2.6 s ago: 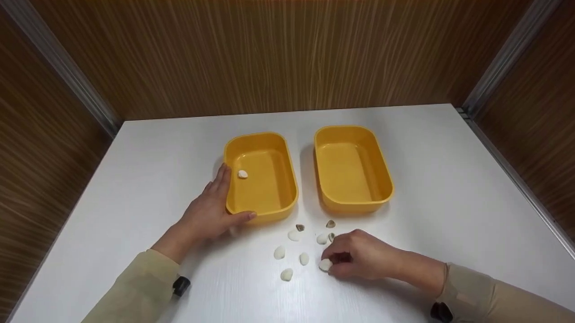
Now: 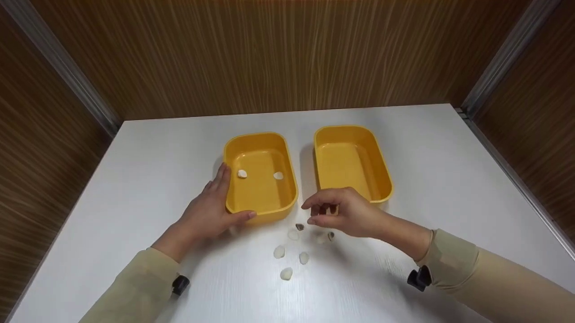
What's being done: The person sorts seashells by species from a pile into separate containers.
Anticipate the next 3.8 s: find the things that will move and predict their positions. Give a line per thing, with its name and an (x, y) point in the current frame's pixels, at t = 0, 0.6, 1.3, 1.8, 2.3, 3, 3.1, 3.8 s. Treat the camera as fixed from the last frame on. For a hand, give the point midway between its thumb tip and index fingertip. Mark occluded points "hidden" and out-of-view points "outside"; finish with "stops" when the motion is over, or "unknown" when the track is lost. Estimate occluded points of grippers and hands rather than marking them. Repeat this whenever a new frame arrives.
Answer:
right hand: (311, 215) (325, 233) (332, 241) (328, 240) (328, 239) (328, 240) (329, 241) (330, 245)

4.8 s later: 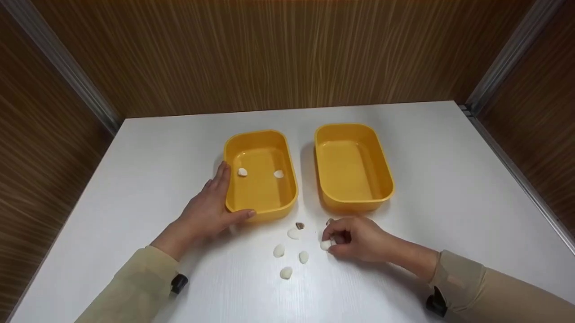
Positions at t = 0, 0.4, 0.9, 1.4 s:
white seashell: (325, 244) (327, 242) (331, 240) (320, 210)
right hand: (333, 245) (333, 243) (338, 239) (326, 211)

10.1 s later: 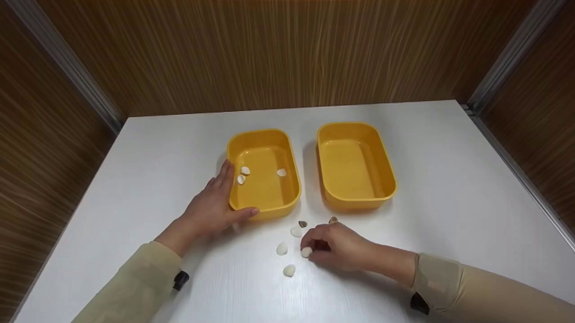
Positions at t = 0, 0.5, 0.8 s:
white seashell: (306, 252) (303, 244) (296, 221)
right hand: (312, 251) (310, 242) (301, 221)

